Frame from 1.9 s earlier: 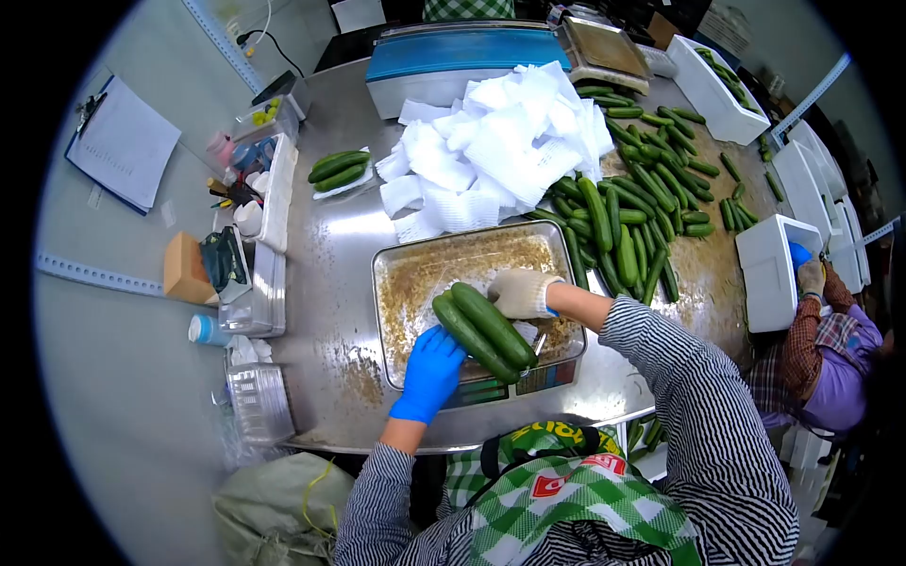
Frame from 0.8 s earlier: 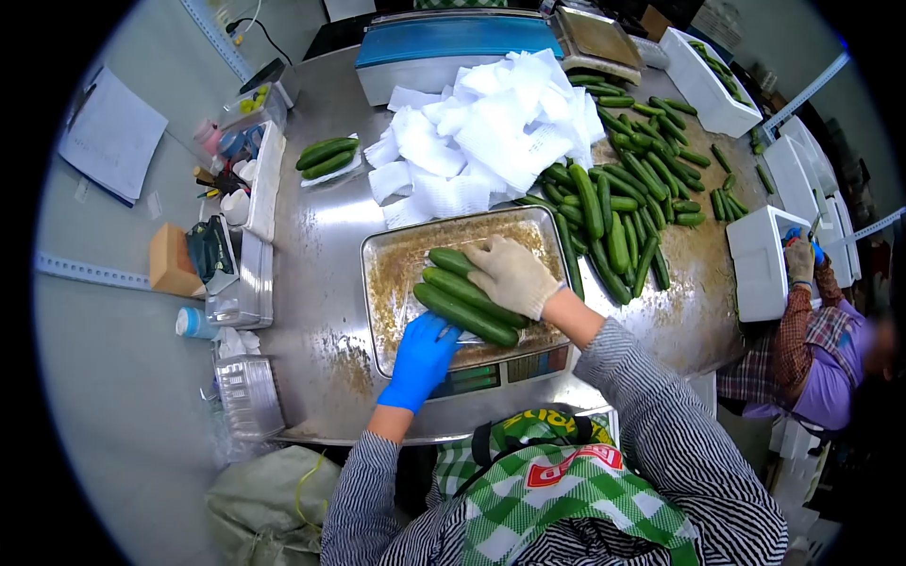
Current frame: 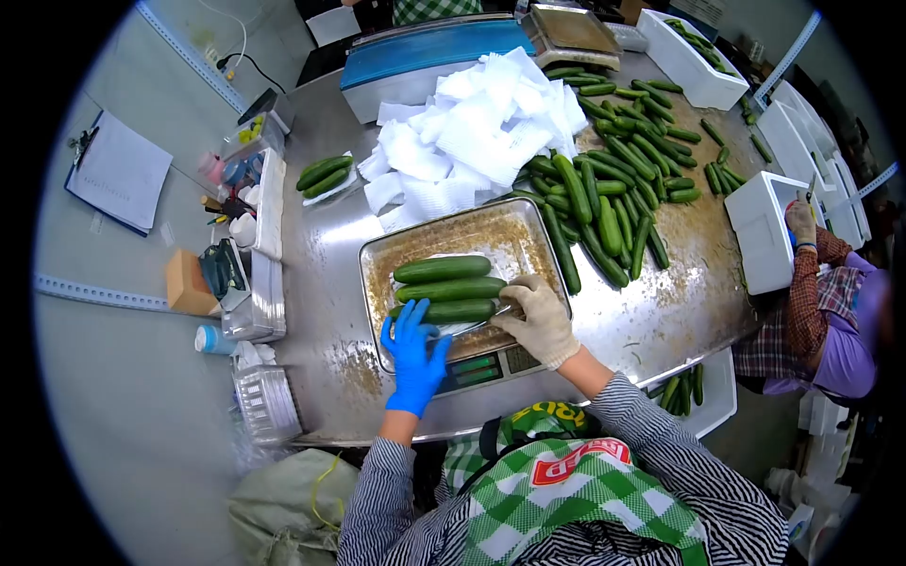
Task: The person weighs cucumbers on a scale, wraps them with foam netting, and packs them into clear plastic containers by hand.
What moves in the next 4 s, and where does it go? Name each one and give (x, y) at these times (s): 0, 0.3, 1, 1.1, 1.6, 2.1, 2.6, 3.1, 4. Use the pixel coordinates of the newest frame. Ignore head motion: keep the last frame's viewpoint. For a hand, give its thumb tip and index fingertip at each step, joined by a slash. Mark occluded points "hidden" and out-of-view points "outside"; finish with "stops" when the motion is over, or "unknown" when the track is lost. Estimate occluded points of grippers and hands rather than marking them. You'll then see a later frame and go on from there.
dark green cucumber: (446, 311) (455, 306) (461, 308) (460, 306) (451, 306) (457, 310) (458, 308) (435, 290) (331, 234)
long green cucumber: (450, 290) (448, 286) (457, 284) (453, 285) (436, 290) (438, 298) (442, 295) (429, 269) (329, 221)
green cucumber: (442, 269) (436, 267) (442, 267) (438, 268) (425, 270) (421, 284) (424, 283) (421, 247) (326, 210)
clear plastic tray lined with foam net: (449, 299) (447, 294) (455, 293) (450, 292) (441, 295) (444, 304) (445, 301) (430, 273) (330, 227)
left hand: (446, 339)/(438, 321) (443, 326)/(429, 302) (431, 318)/(377, 307) (432, 323)/(380, 309) (443, 335)/(386, 320) (426, 330)/(389, 313) (402, 339)/(379, 335) (389, 270)/(367, 263) (304, 226)/(296, 220)
right hand: (501, 317)/(506, 294) (491, 313)/(498, 292) (510, 280)/(511, 246) (501, 272)/(496, 243) (461, 257)/(448, 223) (455, 258)/(436, 247) (456, 220)/(435, 216) (452, 244)/(468, 207) (416, 170)/(429, 157)

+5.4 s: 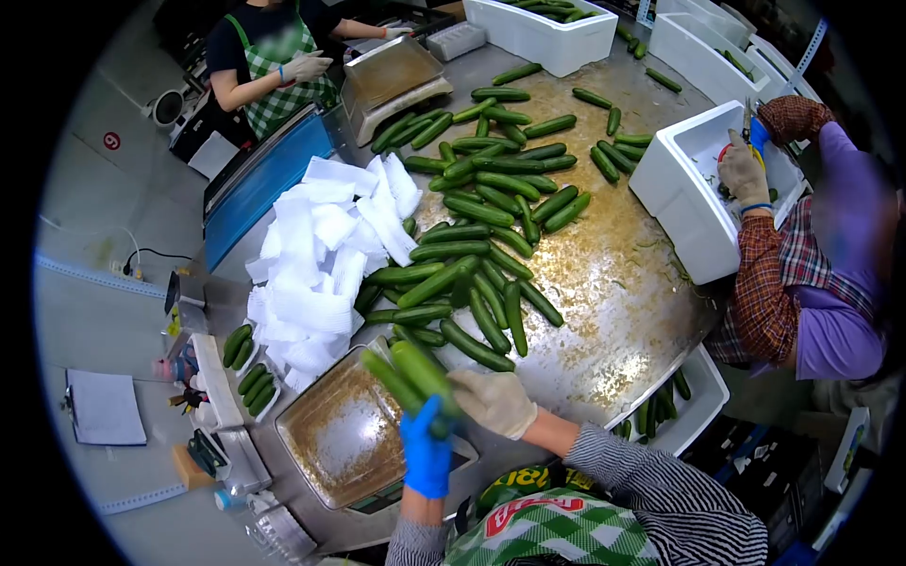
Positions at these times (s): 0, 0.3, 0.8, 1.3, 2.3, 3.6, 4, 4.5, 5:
slender curved cucumber: (392, 382) (329, 425) (329, 435) stops
thick light green cucumber: (423, 376) (356, 427) (347, 431) (354, 431) stops
long tapered cucumber: hidden hidden (408, 273) (381, 406) (454, 302) stops
dark green cucumber: hidden hidden hidden hidden hidden (452, 348) (462, 361) (381, 415) (361, 408)
clear plastic tray: hidden hidden hidden hidden (282, 529) (269, 542) (268, 538) (268, 546) outside
left hand: (430, 402)/(428, 386) (363, 438)/(334, 431) (361, 441)/(325, 444) (343, 461)/(325, 451) (289, 535)/(286, 535) (289, 530)/(294, 530) (294, 539)/(300, 540) (305, 547)/(316, 550) outside
right hand: (455, 394)/(453, 374) (423, 282)/(421, 272) (399, 277)/(390, 257) (359, 422)/(342, 428) (460, 444)/(456, 432) (472, 359)/(491, 312) (484, 376)/(486, 347) (346, 389)/(362, 370) (303, 326)/(313, 303)

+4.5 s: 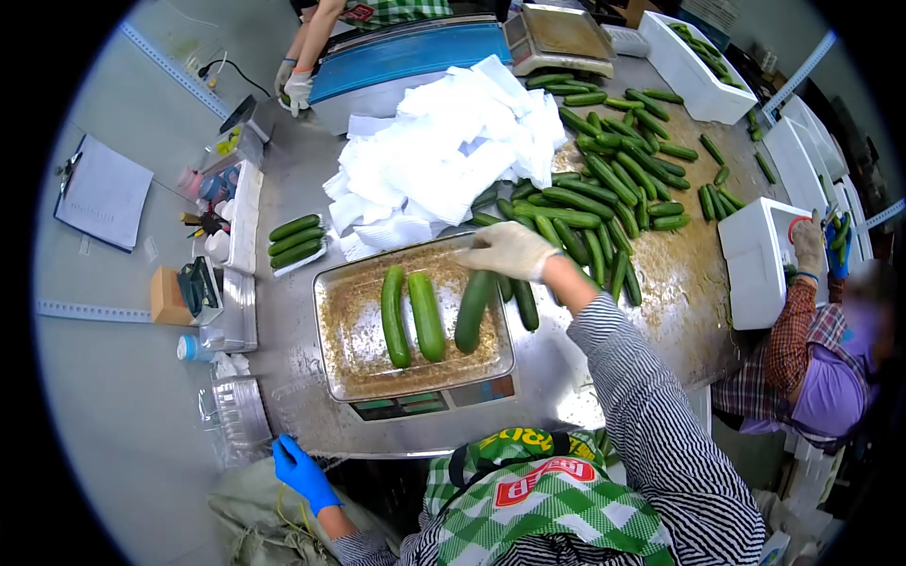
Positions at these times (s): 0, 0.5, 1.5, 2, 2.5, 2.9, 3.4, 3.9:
dark green cucumber: (471, 310) (448, 295) (448, 295) (448, 295) (438, 284) (444, 291) (440, 284) (437, 284)
clear plastic tray: (235, 420) (293, 470) (436, 475) (416, 481) (315, 374) (328, 367) (323, 357) (310, 363)
white foam net: hidden (440, 191) (539, 376) (412, 472) (312, 372) (324, 365) (320, 355) (307, 361)
left hand: (283, 436)/(292, 443) (264, 482)/(279, 475) (415, 498)/(419, 484) (433, 507)/(432, 498) (332, 413)/(321, 412) (338, 404)/(328, 401) (330, 397)/(318, 392) (316, 402)/(306, 398)
right hand: (467, 262)/(480, 254) (441, 183)/(453, 169) (524, 402)/(534, 381) (427, 504)/(422, 485) (436, 318)/(458, 294) (452, 280)/(467, 281) (439, 293)/(460, 286) (442, 289)/(463, 290)

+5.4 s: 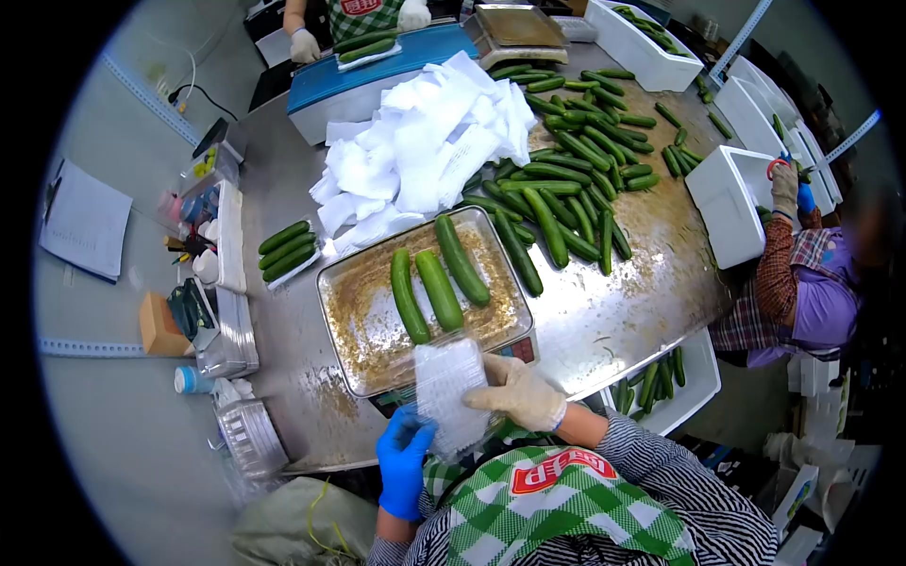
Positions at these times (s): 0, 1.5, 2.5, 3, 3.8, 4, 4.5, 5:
slim dark cucumber: hidden hidden (457, 268) (451, 288) (461, 263) (454, 262) (561, 179) (561, 187)
clear plastic tray: (456, 396) (496, 334) (519, 401) (520, 445) (530, 430) (532, 416) (590, 359) (584, 329)
white foam net: (452, 393) (493, 332) (512, 399) (521, 447) (530, 429) (529, 416) (589, 359) (582, 329)
left hand: (432, 427)/(428, 420) (493, 361)/(461, 337) (509, 442)/(510, 425) (509, 462)/(515, 449) (505, 456)/(513, 440) (506, 445)/(510, 426) (560, 384)/(572, 361) (563, 353)/(566, 331)
right hand: (466, 396)/(448, 367) (541, 272)/(555, 250) (482, 304)/(497, 286) (508, 433)/(500, 413) (474, 330)/(480, 288) (479, 307)/(482, 267) (588, 206)/(584, 189) (587, 97)/(589, 86)

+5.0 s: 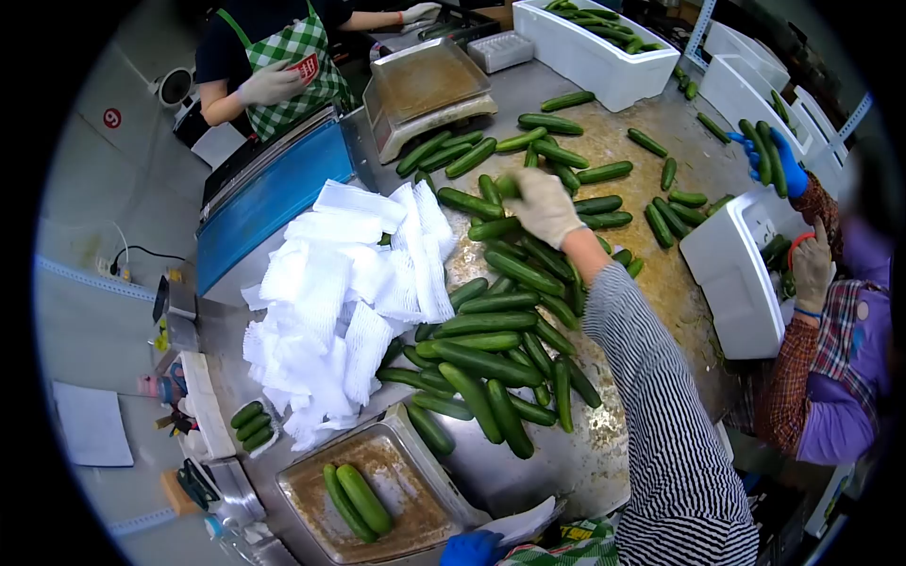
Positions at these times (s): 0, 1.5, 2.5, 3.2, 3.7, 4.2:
slender curved cucumber: (344, 505) (344, 505) (344, 505) (333, 499) (355, 540) (359, 539)
thick light green cucumber: (364, 498) (364, 498) (364, 498) (340, 490) (371, 538) (352, 535)
short dark cucumber: (510, 188) (390, 504) (369, 525) (334, 497) (369, 554) (322, 528)
clear plastic tray: (521, 525) (510, 565) outside outside outside hidden
white foam net: (520, 525) outside outside outside outside hidden
left hand: (495, 551)/(498, 533) outside outside outside outside (367, 543)/(360, 531)
right hand: (510, 199)/(511, 177) (373, 488)/(356, 464) outside (346, 542)/(328, 494) outside/(326, 537) outside/(322, 530)

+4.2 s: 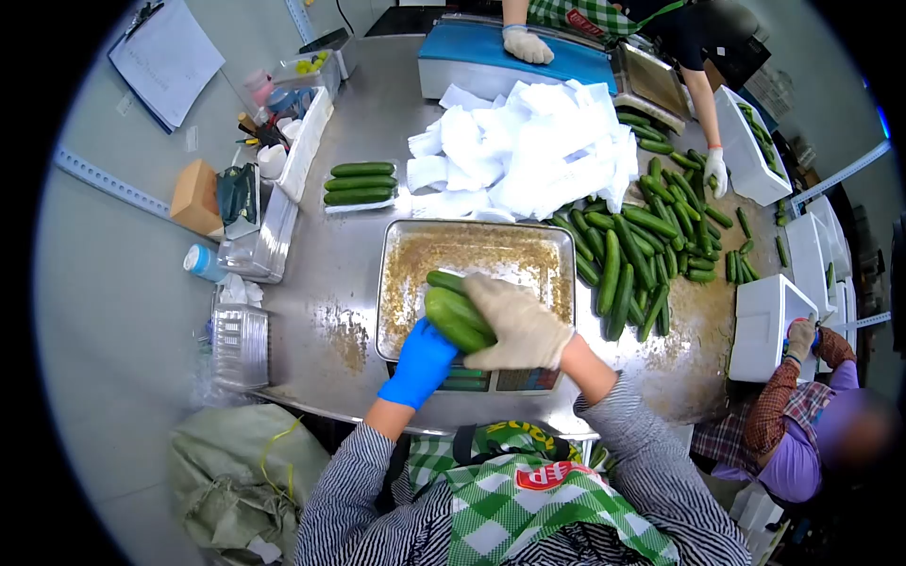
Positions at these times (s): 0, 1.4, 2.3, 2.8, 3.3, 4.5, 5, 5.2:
slender curved cucumber: (450, 331) (485, 402) stops
thick light green cucumber: (462, 317) (458, 300) (481, 291) (480, 292) (498, 291) stops
short dark cucumber: (453, 284) (475, 270) (499, 267) (504, 270) (515, 267) stops
white foam net: hidden (435, 297) (291, 334) (304, 339) stops
clear plastic tray: hidden hidden (240, 343) (240, 343) (244, 308) (428, 323) (424, 328) (432, 334)
white foam net: hidden hidden hidden hidden hidden (520, 197) (520, 313) (448, 284)
left hand: (453, 342)/(461, 321) (464, 338)/(467, 328) (310, 354)/(304, 345) (192, 295)/(180, 294) (211, 290)/(218, 289) (386, 310)/(360, 287) (404, 371)/(402, 346) (380, 342)/(394, 322)
right hand: (473, 353)/(472, 280) (468, 335)/(493, 279) (502, 312)/(522, 260) (513, 312)/(538, 265) (481, 413)/(471, 400) (544, 210)/(545, 193) (554, 319)/(552, 309) (456, 323)/(452, 309)

